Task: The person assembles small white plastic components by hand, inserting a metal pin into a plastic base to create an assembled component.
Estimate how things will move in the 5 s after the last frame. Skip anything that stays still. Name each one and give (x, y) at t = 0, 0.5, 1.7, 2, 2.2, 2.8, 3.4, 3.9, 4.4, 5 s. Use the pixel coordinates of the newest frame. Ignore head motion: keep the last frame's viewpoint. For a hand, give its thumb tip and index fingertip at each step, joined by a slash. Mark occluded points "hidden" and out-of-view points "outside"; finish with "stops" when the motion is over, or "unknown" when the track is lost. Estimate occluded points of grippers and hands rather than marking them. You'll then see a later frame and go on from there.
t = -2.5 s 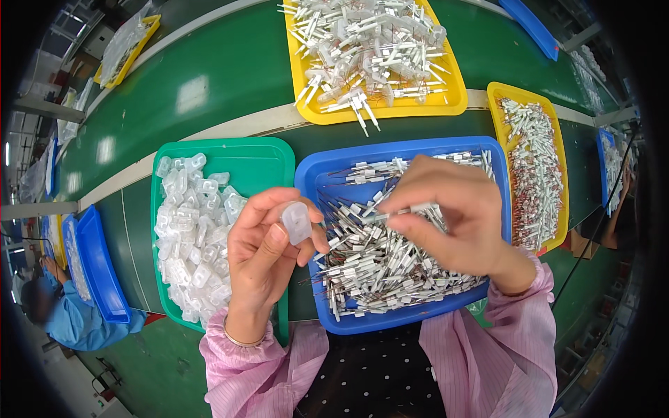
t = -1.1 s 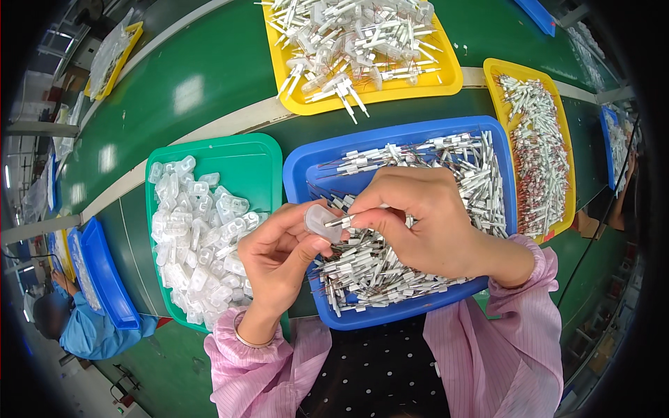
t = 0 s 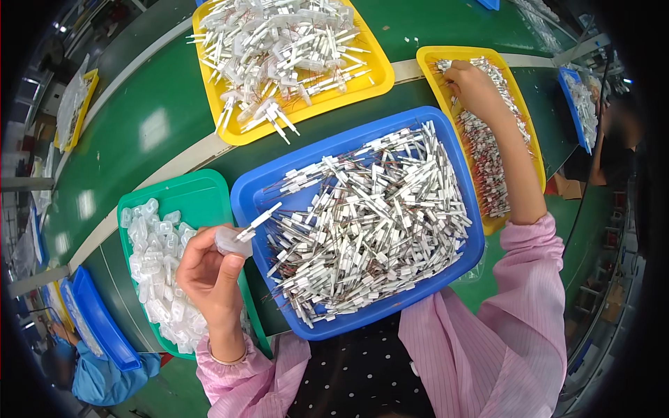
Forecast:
translucent plastic base: (233, 241) (228, 242) (244, 245) (245, 246) (247, 245) (255, 246) (269, 255) (276, 78) hidden hidden
white pin with dark wire: (258, 222) (249, 225) (272, 237) (276, 238) (276, 236) (285, 231) (306, 243) (309, 47) hidden hidden
white pin with red wire: hidden hidden (322, 236) (323, 229) (323, 234) (297, 234) (308, 248) (315, 57) hidden hidden
translucent plastic base: hidden hidden hidden hidden hidden hidden hidden hidden (166, 202) (190, 232)
left hand: (239, 255)/(223, 229) (229, 258)/(227, 227) (244, 260)/(244, 227) (246, 262)/(245, 229) (247, 260)/(245, 228) (264, 262)/(253, 230) (284, 266)/(261, 242) (176, 233)/(170, 209) (166, 215)/(161, 199) (204, 235)/(184, 211)
right hand: (457, 84)/(451, 78) (459, 70)/(457, 66) (314, 242)/(299, 235) (310, 241)/(302, 233) (314, 243)/(299, 235) (293, 250)/(291, 239) (289, 249)/(292, 252) (295, 70)/(301, 69) outside (341, 180)/(355, 173)

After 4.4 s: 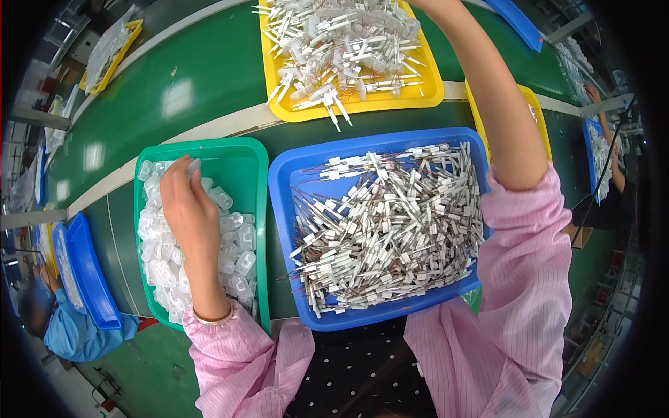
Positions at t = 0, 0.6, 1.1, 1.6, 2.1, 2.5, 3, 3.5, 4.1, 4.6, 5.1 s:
translucent plastic base: (192, 166) (220, 197) (275, 228) (283, 228) (287, 223) (287, 230) (286, 230) (298, 235) (307, 238) (266, 230) (258, 221)
white pin with dark wire: hidden hidden (378, 187) (363, 224) (345, 237) (328, 253) (329, 237) (330, 223) (321, 237) (294, 228) (287, 218)
left hand: (189, 179)/(187, 162) (234, 204)/(218, 175) (264, 237)/(284, 192) (272, 239)/(292, 196) (276, 234)/(294, 194) (271, 236)/(300, 201) (292, 244)/(286, 200) (305, 253)/(294, 214) (310, 255)/(304, 223) (269, 246)/(261, 215) (256, 237)/(254, 202)
right hand: outside (371, 178)/(384, 174) (375, 202)/(374, 186) (363, 229)/(356, 219) (357, 251)/(345, 246) (346, 264)/(337, 263) (341, 229)/(326, 209) (333, 226)/(331, 219) (342, 246)/(344, 237) (386, 196)/(381, 175) (489, 126)/(482, 118)

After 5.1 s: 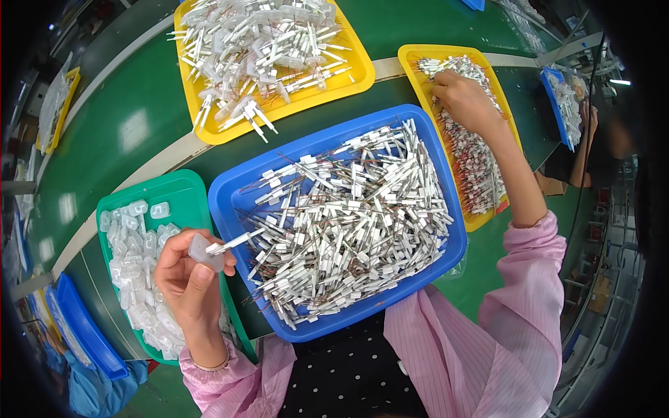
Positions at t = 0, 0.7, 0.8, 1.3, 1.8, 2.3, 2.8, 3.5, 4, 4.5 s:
translucent plastic base: (206, 252) (243, 272) (243, 277) (242, 282) (250, 266) (247, 268) (243, 270) (244, 259) (229, 242) (246, 250)
white pin with dark wire: (234, 242) (279, 294) (278, 302) (276, 312) (284, 263) (267, 269) (260, 272) (262, 260) (254, 231) (276, 224)
white pin with red wire: hidden (305, 248) (292, 266) (283, 277) (277, 250) (260, 261) (251, 265) (256, 254) (249, 218) (259, 219)
left hand: (206, 269)/(201, 232) (223, 283)/(241, 234) (221, 288)/(244, 239) (212, 288)/(247, 243) (258, 280)/(235, 242) (256, 279)/(236, 253) (253, 278)/(233, 255) (252, 276)/(234, 249) (226, 256)/(215, 229) (246, 263)/(228, 240)
right hand: (448, 99)/(439, 93) (348, 234)/(332, 225) (332, 256)/(309, 254) (313, 274)/(302, 282) (304, 246)/(285, 234) (277, 255)/(268, 254) (265, 261)/(265, 261) (270, 249)/(279, 248) (276, 228)/(266, 200) (256, 247)/(265, 250)

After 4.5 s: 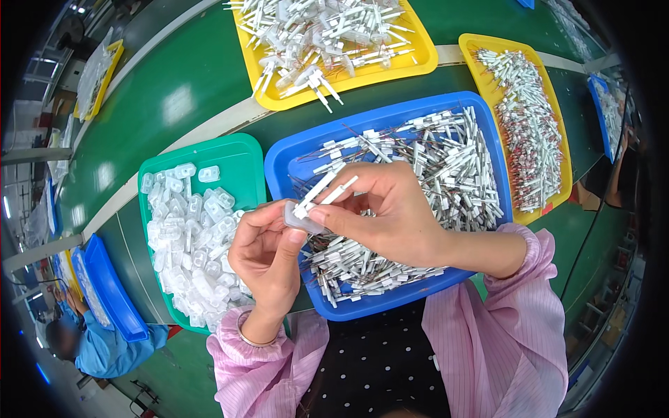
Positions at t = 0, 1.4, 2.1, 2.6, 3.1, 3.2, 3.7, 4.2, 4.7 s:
translucent plastic base: (303, 217) (329, 205) (400, 37) stops
white pin with dark wire: (337, 193) (344, 198) (413, 54) stops
white pin with red wire: (319, 187) (343, 186) (419, 52) stops
translucent plastic base: (209, 173) (209, 173) (209, 173) (214, 166) (295, 216) (303, 217) (291, 225) (292, 231) (314, 226)
white pin with dark wire: hidden hidden hidden hidden (373, 142) (372, 185) (358, 207) (371, 226) (348, 209)
left hand: (300, 231)/(283, 206) (324, 236)/(293, 188) (218, 205)/(217, 184) (219, 179)/(212, 157) (313, 228)/(293, 189) (316, 233)/(296, 192) (265, 232)/(297, 189) (278, 242)/(300, 198) (320, 243)/(309, 199)
right hand: (316, 214)/(324, 218) (365, 188)/(371, 181) (425, 49)/(432, 52) (387, 142)/(394, 140) (372, 156)/(377, 162) (372, 182)/(372, 184) (384, 204)/(366, 195) (381, 231)/(370, 227) (366, 212)/(348, 197)

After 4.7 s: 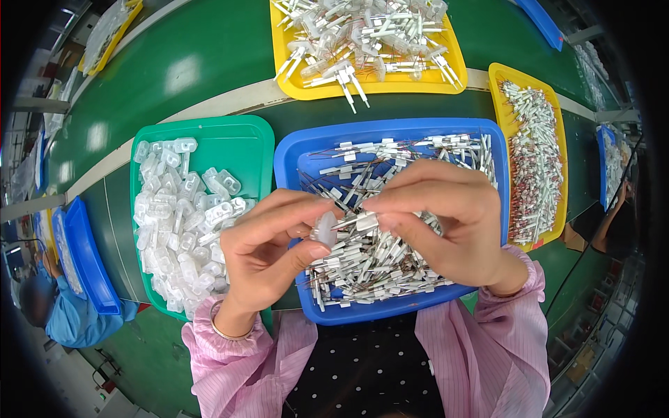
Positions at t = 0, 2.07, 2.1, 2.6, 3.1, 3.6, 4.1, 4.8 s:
translucent plastic base: (325, 230) (296, 202) (296, 204) (298, 203) (304, 214) (313, 216) (317, 218) (424, 37)
white pin with dark wire: (368, 219) (329, 197) (323, 199) (322, 192) (346, 209) (350, 211) (359, 214) (453, 18)
white pin with red wire: hidden (543, 96) (540, 95) (417, 233) (398, 234) (378, 207) (376, 217) (463, 35)
left hand: (329, 248)/(327, 201) (294, 222)/(299, 185) (291, 222)/(300, 184) (297, 226)/(304, 183) (307, 238)/(307, 195) (319, 240)/(312, 200) (328, 238)/(314, 204) (229, 185)/(212, 162)
right hand: (385, 225)/(373, 207) (531, 100)/(531, 94) (531, 99)/(530, 93) (403, 241)/(399, 225) (385, 239)/(382, 222) (366, 223)/(365, 210) (350, 227)/(351, 218) (449, 44)/(446, 42)

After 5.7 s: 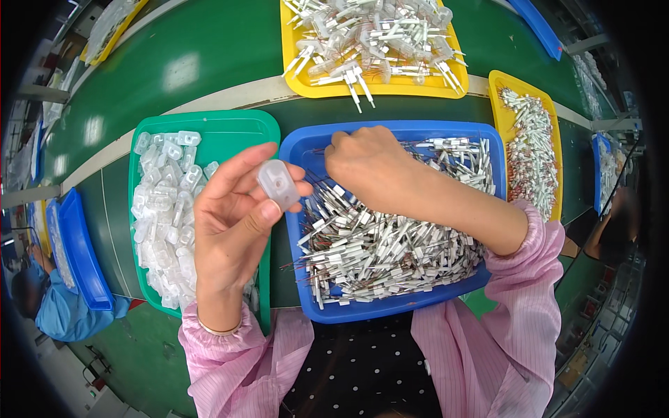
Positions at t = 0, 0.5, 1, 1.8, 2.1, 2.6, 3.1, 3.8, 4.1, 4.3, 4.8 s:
translucent plastic base: (278, 184) (293, 202) (306, 208) (301, 209) (309, 214) (320, 228) (317, 230) (294, 201) (286, 193) (287, 188) (296, 193)
white pin with dark wire: hidden (403, 171) (404, 185) (381, 220) (361, 226) (348, 224) (345, 230) (331, 193) (316, 182) (315, 174) (327, 180)
white pin with red wire: hidden hidden hidden hidden hidden hidden hidden hidden (523, 96) (528, 93) (553, 98)
left hand: (279, 204)/(270, 142) (281, 217)/(290, 159) (297, 225)/(303, 170) (302, 232)/(296, 177) (310, 243)/(304, 184) (334, 250)/(324, 202) (337, 252)/(318, 210) (308, 218)/(292, 184) (292, 206)/(289, 175) (281, 198)/(291, 170) (291, 204)/(297, 175)
right hand: (358, 172)/(350, 170) (406, 184)/(404, 162) (411, 194)/(412, 174) (398, 232)/(402, 219) (389, 239)/(382, 230) (369, 223)/(365, 213) (376, 247)/(378, 219) (518, 120)/(514, 114) (527, 98)/(525, 94) (532, 87)/(525, 83) (552, 105)/(548, 89)

